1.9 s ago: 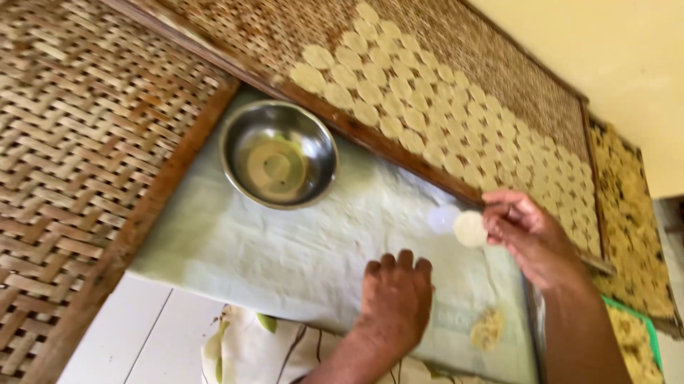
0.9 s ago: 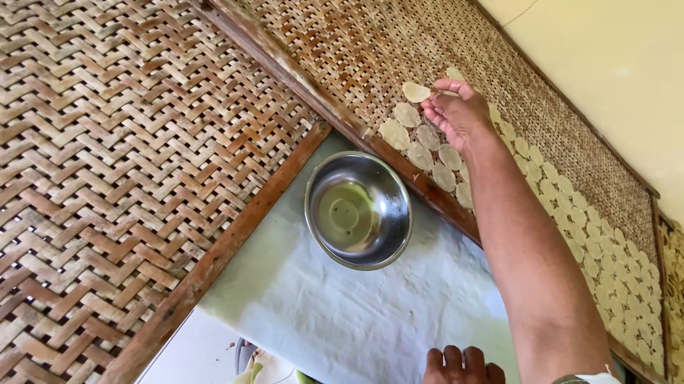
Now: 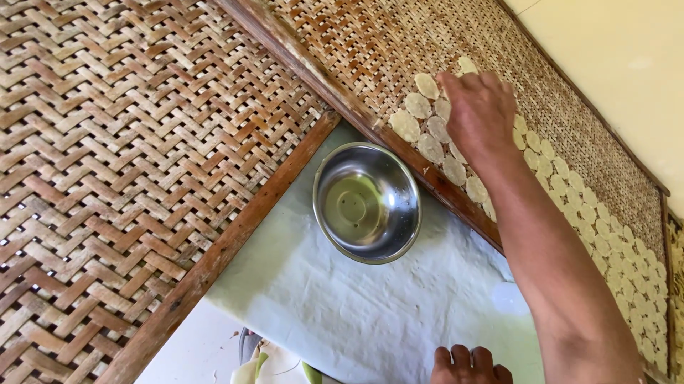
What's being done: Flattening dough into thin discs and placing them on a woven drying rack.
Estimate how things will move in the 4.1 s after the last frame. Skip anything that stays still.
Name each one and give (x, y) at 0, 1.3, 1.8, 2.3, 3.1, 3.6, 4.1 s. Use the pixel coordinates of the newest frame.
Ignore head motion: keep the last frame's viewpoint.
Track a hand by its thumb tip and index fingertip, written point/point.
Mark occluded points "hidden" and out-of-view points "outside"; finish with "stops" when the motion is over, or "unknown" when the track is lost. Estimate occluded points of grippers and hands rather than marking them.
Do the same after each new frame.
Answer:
small lump of dough: outside outside outside outside outside outside (476, 383)
left hand: (480, 382)/(475, 375) (568, 376)/(523, 292) outside/(573, 365) outside/(537, 326) outside/(513, 346) (502, 378)/(499, 341) outside/(511, 381)
right hand: (468, 109)/(440, 81) (532, 362)/(480, 319) outside outside outside outside outside

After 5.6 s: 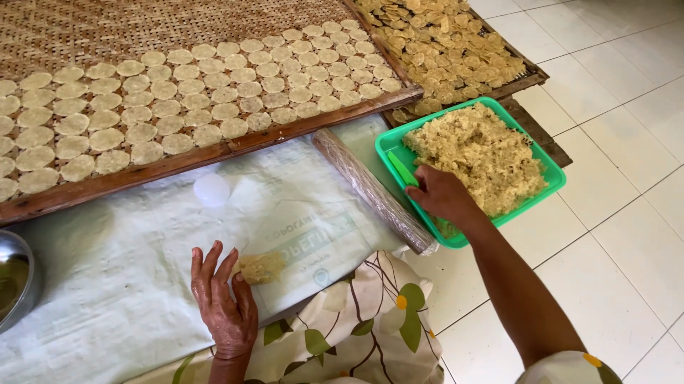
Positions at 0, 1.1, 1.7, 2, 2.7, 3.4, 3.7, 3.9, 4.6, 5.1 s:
green plastic spatula: (405, 173) (432, 126) (431, 137) (436, 139) (420, 148) (428, 146) (440, 143) (454, 144) (422, 146) (416, 149)
left hand: (235, 277)/(235, 252) (231, 279)/(234, 254) (229, 278)/(232, 255) (229, 281)/(232, 256) (230, 283)/(237, 257) (233, 281)/(240, 257) (234, 281)/(241, 255) (235, 281)/(241, 257) (229, 280)/(210, 268) (232, 281)/(214, 266)
right hand: (404, 191)/(418, 182) (452, 128)/(456, 124) (450, 145)/(443, 127) (454, 143)/(442, 123) (447, 164)/(426, 141) (444, 145)/(432, 133) (463, 143)/(444, 126) (476, 145)/(463, 132) (443, 157)/(449, 153) (450, 160)/(445, 153)

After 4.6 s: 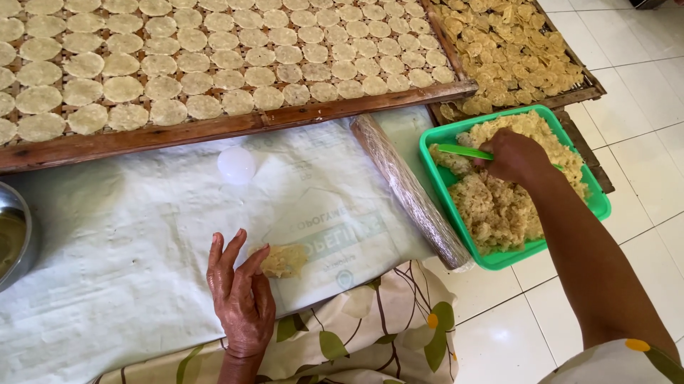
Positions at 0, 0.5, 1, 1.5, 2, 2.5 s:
green plastic spatula: (465, 151) (457, 154) (502, 113) (467, 101) (448, 112) (458, 133)
left hand: (246, 269)/(241, 263) (250, 271)/(243, 260) (248, 272)/(249, 252) (249, 273)/(248, 260) (249, 275)/(246, 264) (249, 275)/(253, 252)
right hand: (475, 164)/(481, 160) (482, 169)/(477, 160) (493, 143)/(492, 141) (458, 130)/(445, 123) (452, 140)/(436, 133) (454, 147)/(457, 139)

